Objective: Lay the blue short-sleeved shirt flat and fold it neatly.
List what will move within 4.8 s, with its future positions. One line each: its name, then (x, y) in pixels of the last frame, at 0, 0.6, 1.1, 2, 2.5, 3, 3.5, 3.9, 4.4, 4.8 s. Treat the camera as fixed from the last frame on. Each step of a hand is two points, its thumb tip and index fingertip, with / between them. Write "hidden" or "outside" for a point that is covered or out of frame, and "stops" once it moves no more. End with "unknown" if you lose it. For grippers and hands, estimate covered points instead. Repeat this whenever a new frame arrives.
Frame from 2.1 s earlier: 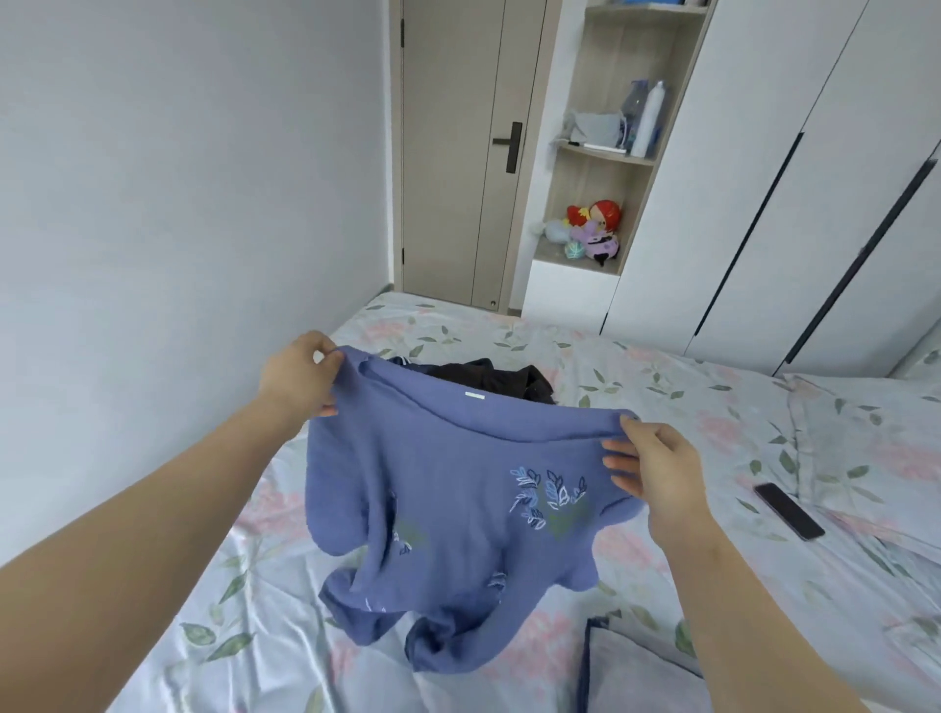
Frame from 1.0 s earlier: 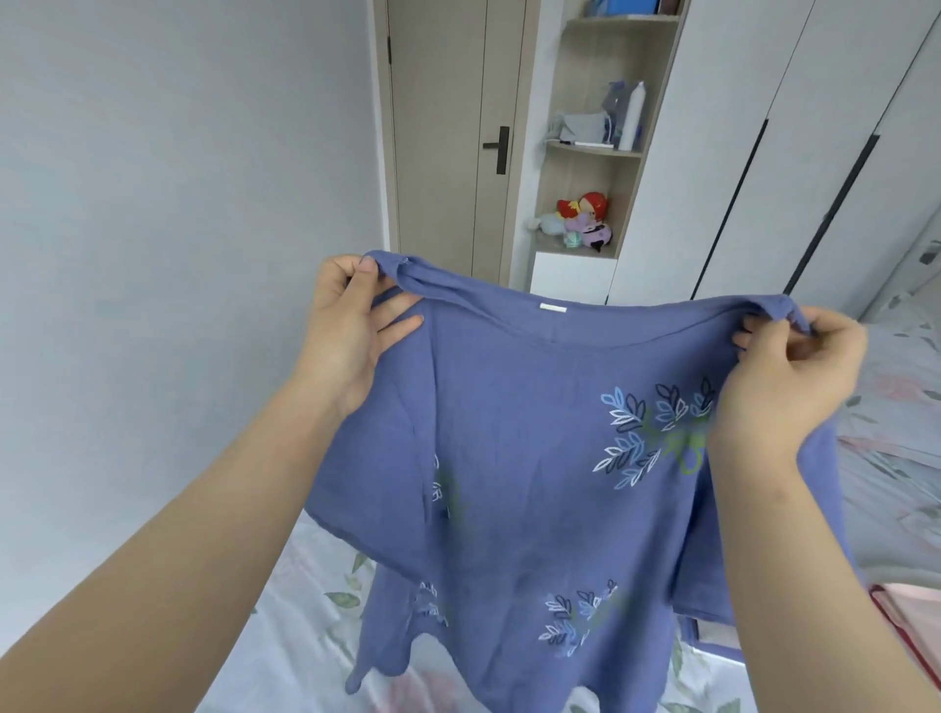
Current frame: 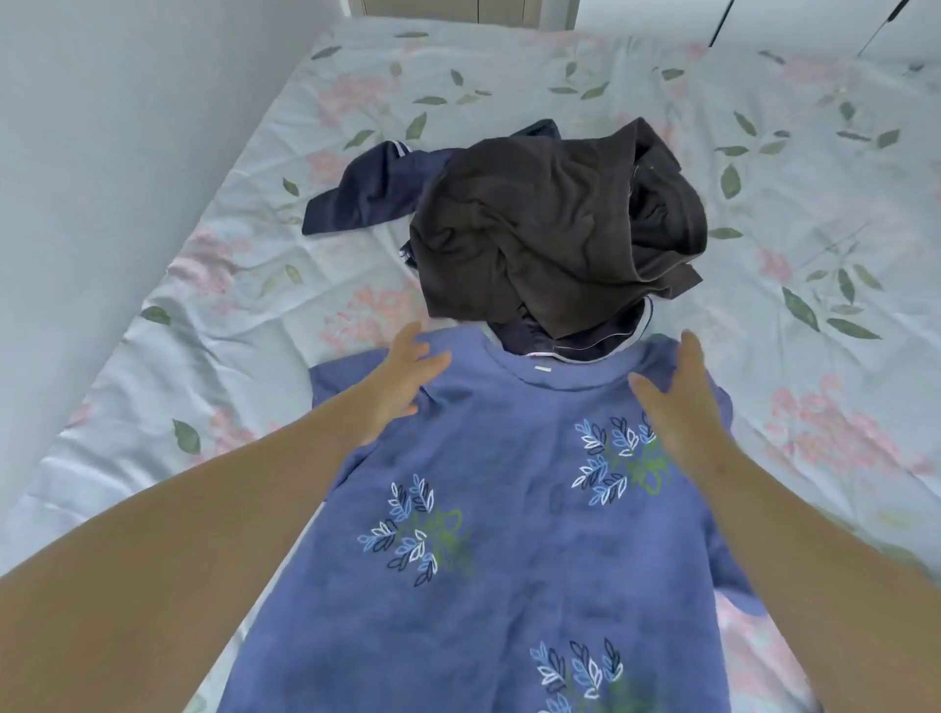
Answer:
blue short-sleeved shirt: (507, 559) (498, 569) (485, 566) (548, 594) (518, 588) (572, 655) (489, 561) (434, 569) (401, 603) (398, 623)
left hand: (444, 352)/(437, 328) (350, 424)/(300, 425) (320, 378)/(331, 369) (518, 497)/(487, 423) (515, 452)/(498, 420) (695, 520)/(658, 465) (503, 396)/(518, 403) (421, 407)/(397, 387) (377, 511)/(355, 471) (288, 693)/(276, 670)
right hand: (639, 372)/(675, 331) (503, 494)/(521, 441) (512, 484)/(523, 441) (816, 535)/(839, 557) (667, 580)/(681, 557) (710, 649)/(729, 667) (461, 632)/(473, 554) (403, 695)/(423, 696) outside/(245, 708) outside

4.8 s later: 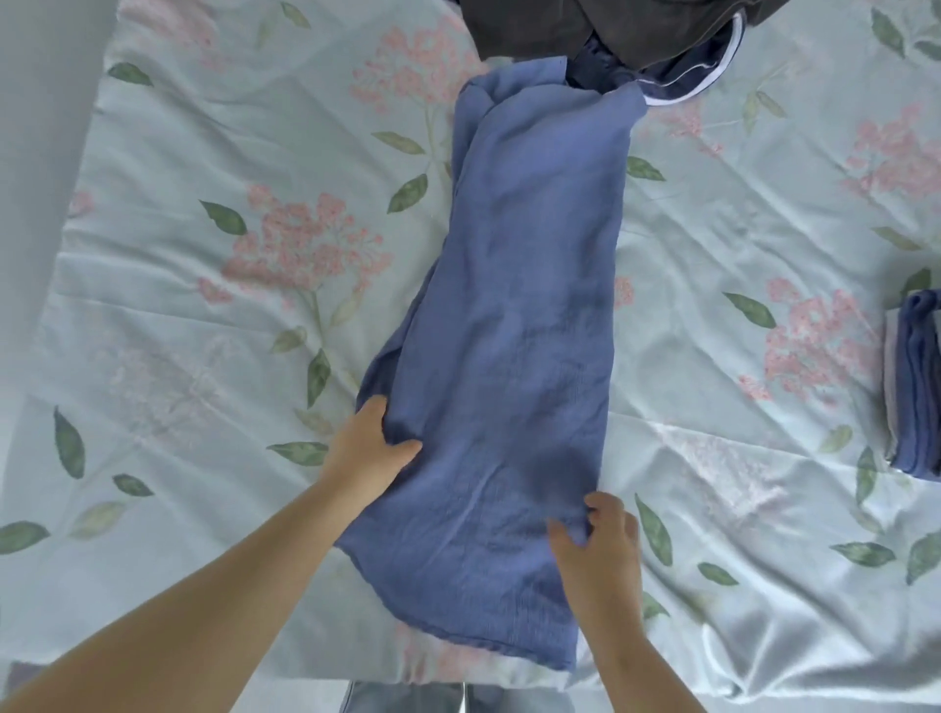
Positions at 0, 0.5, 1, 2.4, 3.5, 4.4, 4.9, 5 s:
blue short-sleeved shirt: (507, 368) (527, 389) (534, 454) (550, 241) (675, 11) (529, 350) (594, 193) (580, 228)
left hand: (413, 436)/(396, 421) (420, 495)/(422, 491) (403, 618)/(402, 596) (471, 341)/(453, 338) (477, 73)/(480, 68) (477, 318)/(457, 316) (480, 229)/(463, 226) (457, 259)/(443, 284)
right hand: (553, 519)/(580, 495) (601, 559)/(603, 567) (614, 672)/(610, 670) (595, 354)/(610, 348) (806, 159)/(801, 99) (577, 352)/(574, 351) (723, 235)/(703, 208) (703, 272)/(682, 255)

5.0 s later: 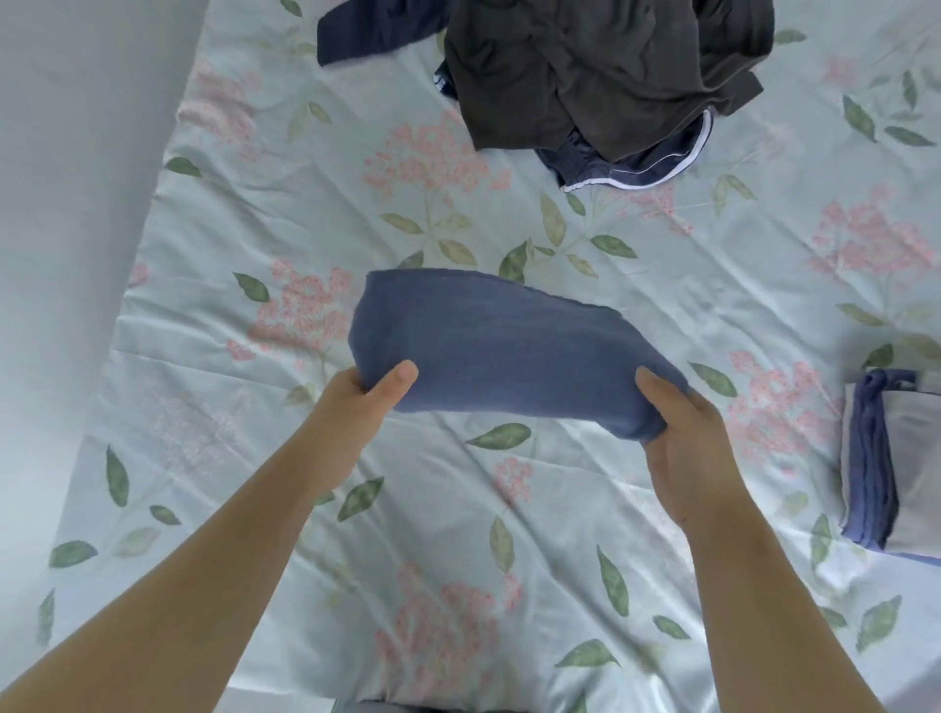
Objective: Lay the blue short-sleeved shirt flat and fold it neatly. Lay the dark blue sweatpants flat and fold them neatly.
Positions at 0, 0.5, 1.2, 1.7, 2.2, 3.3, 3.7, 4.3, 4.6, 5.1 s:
blue short-sleeved shirt: (512, 350) (504, 466) (589, 545) outside outside outside stops
dark blue white-striped sweatpants: (632, 162) (632, 162) (632, 162) (632, 162) (632, 162) (632, 162) (632, 162) (634, 167) (614, 236) (773, 332)
black shorts: (603, 66) (603, 66) (603, 66) (603, 66) (603, 66) (603, 66) (603, 66) (603, 66) (628, 98) (940, 117)
left hand: (421, 362)/(417, 370) (433, 453)/(392, 435) (485, 461)/(475, 444) outside/(912, 513) outside (551, 368)/(539, 331) (495, 306)/(484, 264) (489, 299)/(474, 265) (491, 291)/(480, 256) (613, 340)/(626, 344)
right hand: (631, 372)/(612, 358) (568, 478)/(583, 483) (687, 536)/(683, 546) outside outside (636, 392)/(635, 360) (579, 295)/(579, 272) (590, 193)/(587, 188) (595, 288)/(593, 289) (765, 407)/(815, 451)

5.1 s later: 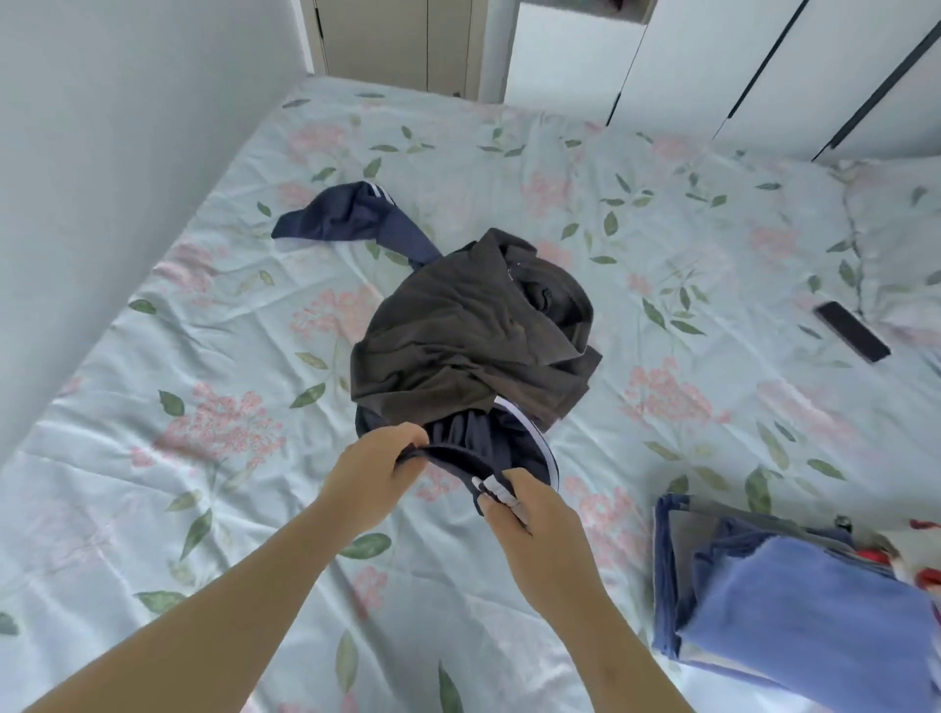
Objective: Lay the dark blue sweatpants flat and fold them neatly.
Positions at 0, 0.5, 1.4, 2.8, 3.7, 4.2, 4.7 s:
dark blue white-striped sweatpants: (478, 441) (489, 355) (485, 400) (516, 363) (486, 560) (486, 435) (473, 188)
black shorts: (473, 335) (483, 354) stops
left hand: (420, 451)/(428, 455) (433, 189)/(440, 210) (391, 222)/(373, 219) outside (495, 92)/(572, 104) outside unknown
right hand: (483, 494)/(500, 521) (737, 211)/(726, 233) unknown

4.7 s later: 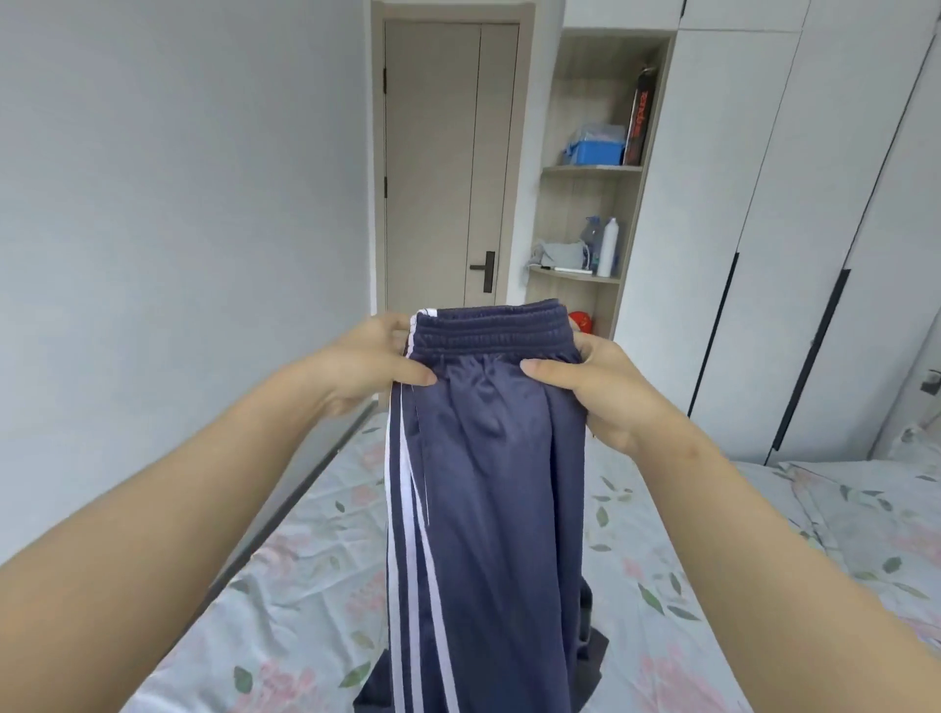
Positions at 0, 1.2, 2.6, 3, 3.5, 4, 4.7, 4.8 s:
dark blue white-striped sweatpants: (493, 522) (246, 365) (191, 339) (59, 638) outside (281, 712) outside outside
left hand: (431, 385)/(444, 339) outside/(109, 29) (105, 165)/(102, 154) (20, 469)/(26, 473) (140, 671)/(138, 681) (280, 602)/(267, 569) outside outside
right hand: (518, 366)/(514, 343) (277, 4)/(301, 52) (237, 210)/(260, 212) (157, 520)/(174, 511) outside/(239, 712) (336, 603)/(368, 581) outside outside

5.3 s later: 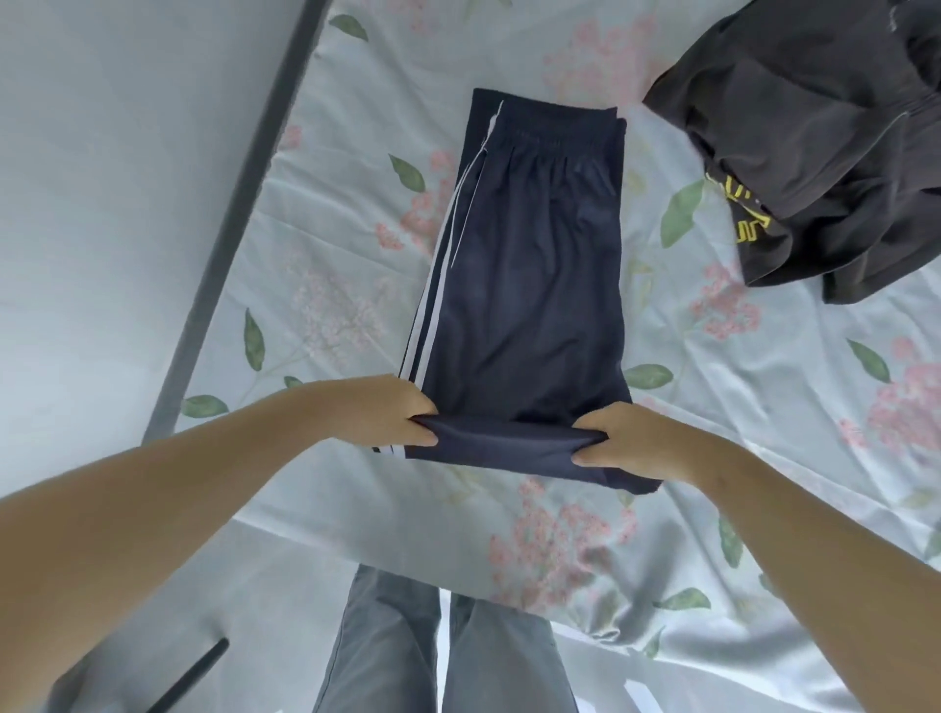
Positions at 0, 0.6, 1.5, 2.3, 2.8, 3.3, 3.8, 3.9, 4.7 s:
dark blue white-striped sweatpants: (529, 301) (528, 303) (549, 247) (550, 358) outside outside outside outside outside
left hand: (435, 431)/(409, 439) (467, 209)/(470, 207) (468, 172)/(465, 176) (509, 276)/(515, 282) outside outside outside outside (815, 290)/(832, 250)
right hand: (577, 451)/(598, 455) (630, 238)/(641, 234) (646, 217)/(650, 225) (650, 359)/(627, 348) outside outside outside outside outside

